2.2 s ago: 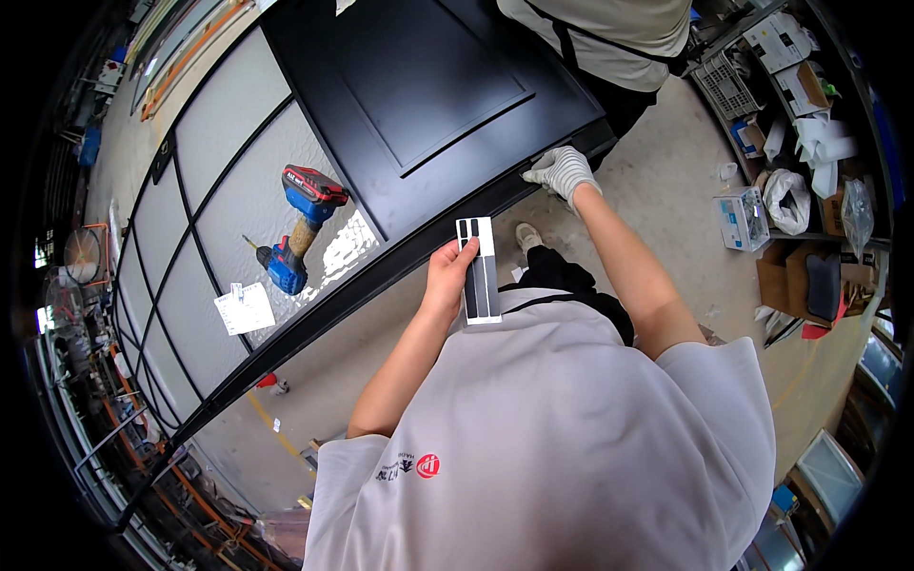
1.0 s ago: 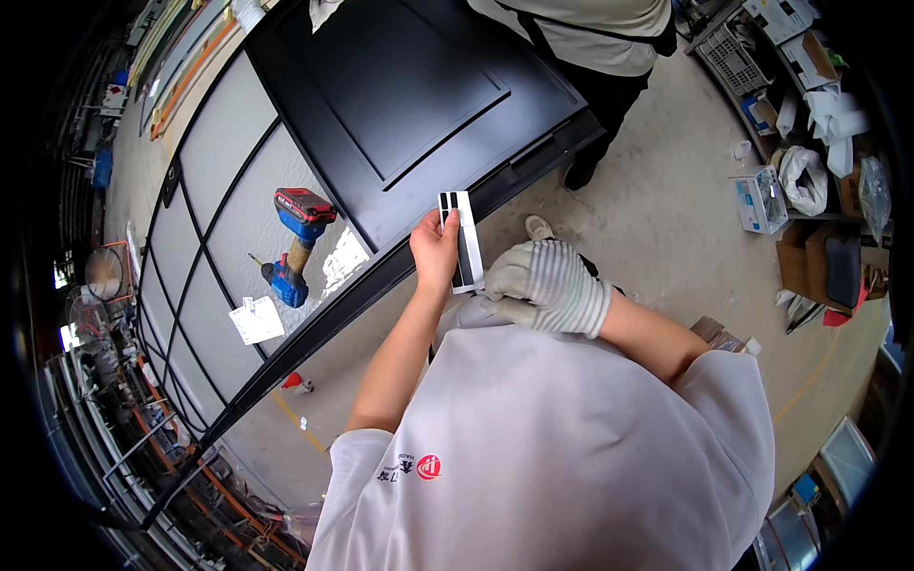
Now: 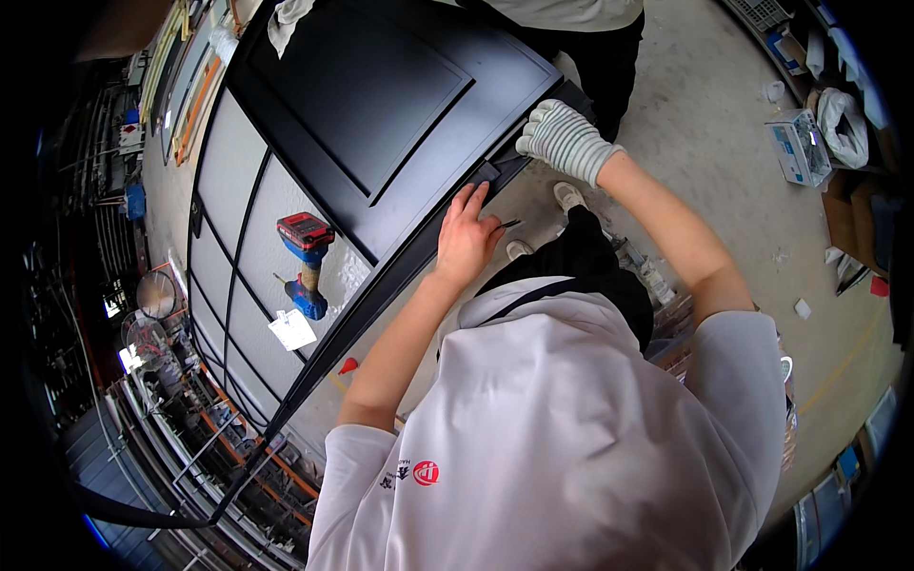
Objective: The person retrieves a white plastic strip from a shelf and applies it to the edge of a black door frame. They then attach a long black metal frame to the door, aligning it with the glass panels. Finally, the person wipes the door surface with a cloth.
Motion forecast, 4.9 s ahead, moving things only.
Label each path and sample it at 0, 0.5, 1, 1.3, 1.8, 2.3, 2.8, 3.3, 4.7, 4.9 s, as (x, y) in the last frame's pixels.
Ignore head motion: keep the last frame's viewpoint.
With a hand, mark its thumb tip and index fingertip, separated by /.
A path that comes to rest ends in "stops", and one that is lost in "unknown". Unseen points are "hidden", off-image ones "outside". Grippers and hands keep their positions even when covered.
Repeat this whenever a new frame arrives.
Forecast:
white sticker backing sheet: (507, 224) (507, 222) (505, 223) hidden hidden hidden (509, 208) (454, 228) (381, 353) (358, 370)
black adhesive strip: (508, 157) (504, 150) (501, 149) (501, 146) (507, 143) (511, 138) (511, 144) (511, 144) hidden hidden
black adhesive strip: hidden hidden hidden hidden hidden hidden hidden (459, 246) (387, 353) (365, 370)
black adhesive strip: hidden hidden hidden hidden hidden hidden hidden hidden (387, 358) (365, 373)
left hand: (500, 235)/(494, 230) (501, 230)/(493, 228) (493, 227)/(485, 228) (480, 222)/(477, 218) (490, 216)/(485, 210) (489, 213)/(485, 209) (491, 221)/(490, 216) (440, 205)/(433, 207) (344, 331)/(356, 327) (326, 352)/(345, 359)
right hand: (531, 150)/(530, 145) (532, 139)/(526, 135) (530, 140)/(524, 136) (524, 140)/(523, 134) (525, 150)/(527, 143) (520, 142)/(536, 114) (538, 153)/(545, 115) (485, 181)/(505, 148) (355, 332)/(345, 330) (336, 356)/(328, 354)

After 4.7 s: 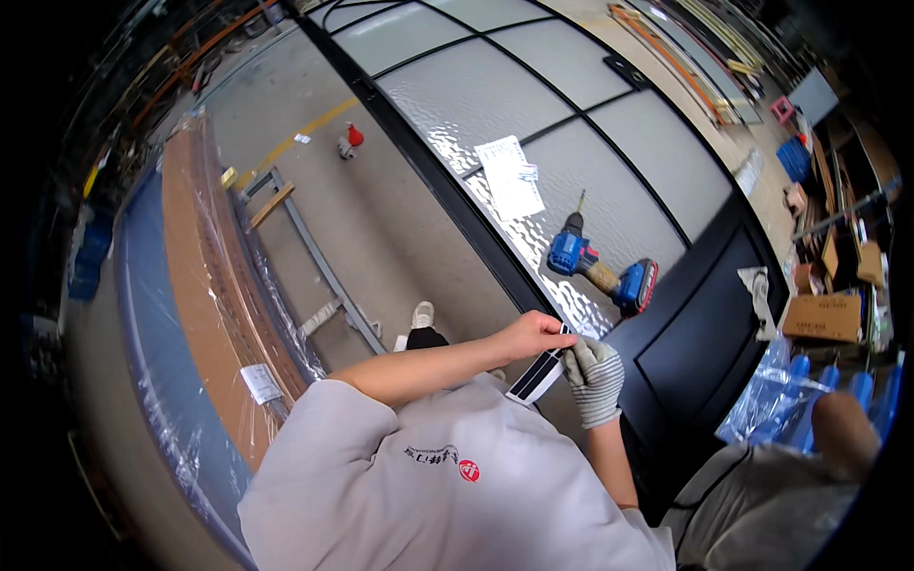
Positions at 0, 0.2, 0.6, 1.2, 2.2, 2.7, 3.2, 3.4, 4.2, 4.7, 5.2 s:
white sticker backing sheet: (540, 371) (507, 320) (378, 206) (317, 122) (317, 99) (319, 92) (323, 95) (323, 98) (326, 93) (325, 93) (316, 102)
black adhesive strip: (540, 378) (509, 332) (375, 211) (312, 128) (310, 100) (312, 95) (317, 97) (317, 100) (318, 100) hidden hidden
black adhesive strip: (531, 374) (499, 326) (369, 209) (307, 130) (311, 96) (312, 92) (317, 94) (317, 96) (318, 96) hidden hidden
left hand: (574, 340)/(570, 349) (539, 288)/(515, 297) (400, 178)/(390, 191) (324, 105)/(322, 117) (330, 92)/(325, 97) (331, 84)/(330, 91) (337, 88)/(332, 95) (337, 92)/(328, 96) (344, 89)/(341, 98) (322, 94)/(340, 87) (316, 99)/(324, 99)
right hand: (570, 351)/(573, 340) (533, 303)/(536, 291) (407, 182)/(407, 178) (346, 99)/(348, 98) (342, 113)/(351, 107) (372, 121)/(377, 115) (377, 119)/(378, 115) (374, 118)/(379, 115) (324, 93)/(330, 92) (322, 96)/(328, 95) (360, 99)/(360, 95)

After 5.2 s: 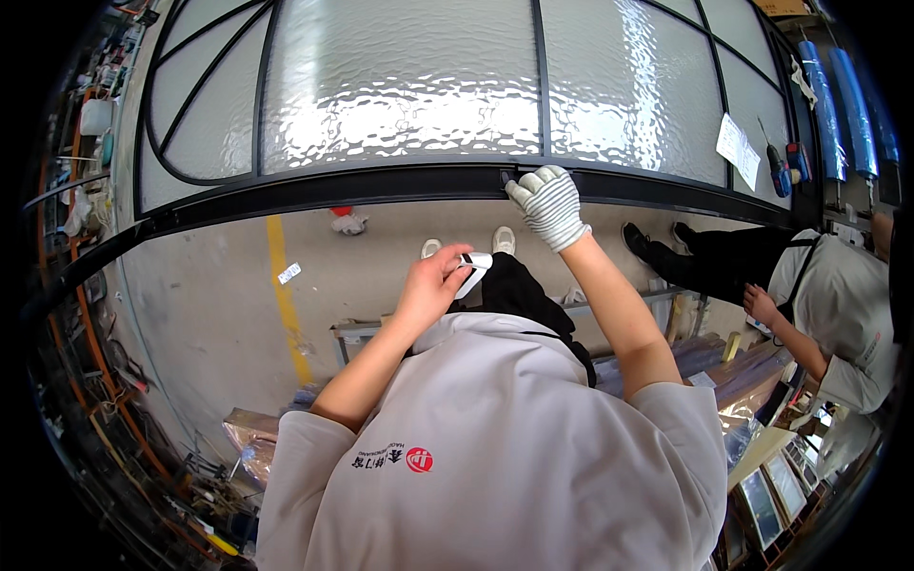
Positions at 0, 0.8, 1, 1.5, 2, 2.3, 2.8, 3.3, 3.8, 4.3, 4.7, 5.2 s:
white sticker backing sheet: (473, 271) (470, 272) (471, 275) (449, 258) (409, 276) (415, 266) (482, 237) (469, 244) (469, 230) (471, 214) stops
black adhesive strip: hidden hidden hidden (446, 274) (420, 300) (452, 285) (510, 256) (538, 179) (528, 173) stops
black adhesive strip: hidden hidden hidden (434, 279) (410, 303) (411, 275) (478, 260) hidden hidden hidden hidden hidden
left hand: (464, 269)/(469, 253) (461, 268)/(464, 254) (462, 270)/(466, 255) (444, 245)/(441, 207) (405, 268)/(386, 220) (406, 251)/(396, 221) (478, 222)/(467, 182) (467, 231)/(488, 227) (460, 230)/(495, 183) (459, 212)/(503, 171) (461, 211)/(506, 171) (463, 213)/(509, 178)
right hand: (517, 195)/(513, 190) (511, 191)/(512, 185) (504, 229)/(506, 186) (497, 232)/(509, 185) (419, 292)/(419, 263) (428, 311)/(433, 302) (521, 268)/(524, 259) (548, 197)/(555, 193) (544, 182)/(549, 181) stops

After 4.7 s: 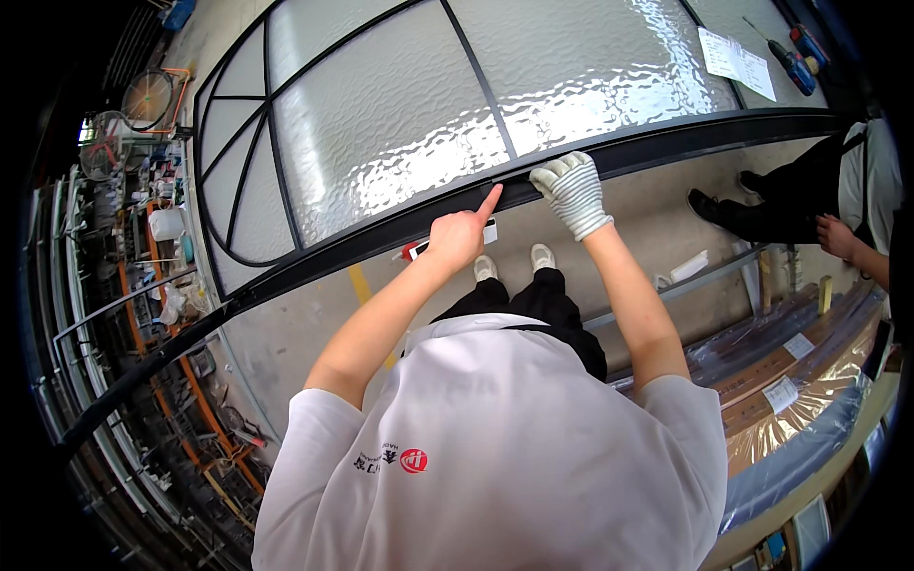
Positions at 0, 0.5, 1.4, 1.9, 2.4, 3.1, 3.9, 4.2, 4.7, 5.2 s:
white sticker backing sheet: (480, 233) (480, 235) (482, 234) (429, 250) (426, 250) (472, 258) (394, 322) (333, 353) (290, 375) (235, 349)
black adhesive strip: hidden hidden hidden hidden hidden (419, 280) (389, 327) (332, 353) hidden hidden
left hand: (471, 234)/(497, 185) (472, 236)/(503, 190) (473, 232)/(500, 185) (472, 229)/(498, 184) (469, 229)/(497, 185) (466, 258)/(465, 209) (385, 292)/(383, 292) (326, 321)/(327, 314) (275, 352)/(272, 345) (227, 340)/(225, 335)
right hand: (539, 181)/(540, 178) (540, 181)/(540, 178) (538, 181)/(538, 178) (530, 180)/(535, 178) (528, 178)/(561, 152) (524, 197)/(552, 166) (395, 297)/(395, 282) (330, 328)/(330, 318) (264, 354)/(260, 348) (254, 298)/(254, 293)

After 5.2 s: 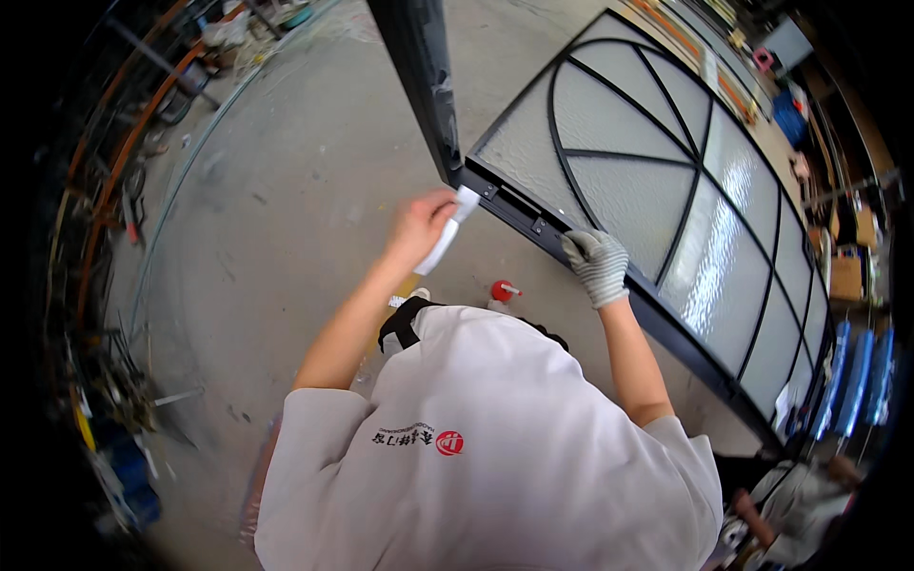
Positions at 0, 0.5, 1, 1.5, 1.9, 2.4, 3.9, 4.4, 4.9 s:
white sticker backing sheet: (447, 231) (451, 208) (453, 216) (459, 269) (483, 265) (446, 246) (492, 253) (420, 205) (353, 163)
black adhesive strip: hidden hidden hidden (427, 241) (457, 240) hidden hidden (478, 248) (519, 203)
left hand: (457, 209)/(458, 200) (443, 162)/(446, 156) (441, 166)/(443, 159) (462, 219)/(457, 221) (469, 234)/(485, 205) (430, 206)/(450, 183) (473, 232)/(483, 231) (450, 252)/(462, 230) (483, 210)/(499, 177)
right hand: (565, 241)/(570, 239) (548, 244)/(551, 242) (545, 244)/(549, 241) (508, 246)/(517, 229) (482, 243)/(484, 228) (494, 211)/(498, 208) (471, 255)/(477, 240) (486, 256)/(494, 255) (522, 242)/(527, 241)

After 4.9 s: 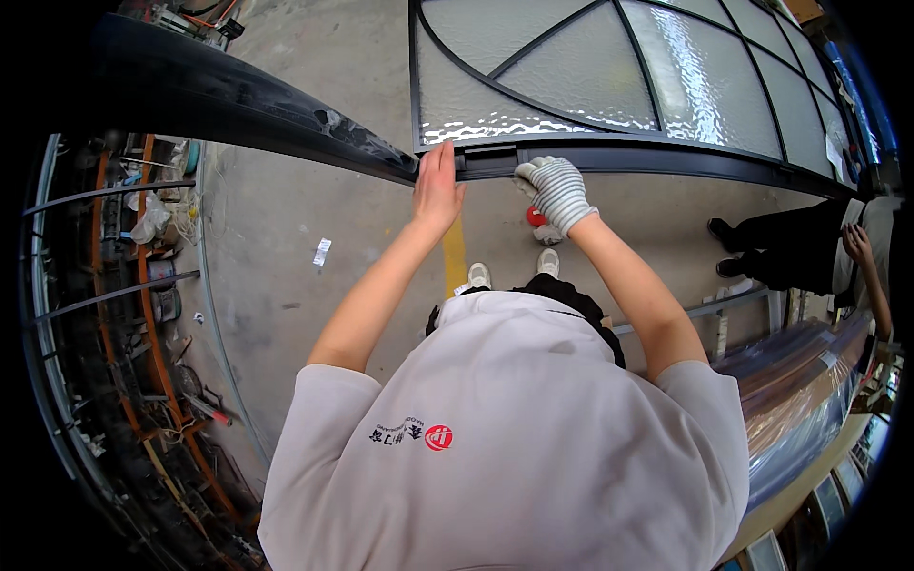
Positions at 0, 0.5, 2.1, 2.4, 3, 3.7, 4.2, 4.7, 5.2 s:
left hand: (465, 184)/(454, 147) (460, 166)/(456, 142) (491, 157)/(469, 144) (503, 156)/(486, 144) (494, 157)/(482, 141) (498, 157)/(483, 139) stops
right hand: (518, 183)/(522, 177) (506, 162)/(510, 158) (570, 179)/(586, 167) (564, 232)/(568, 225) (562, 250)/(563, 246) stops

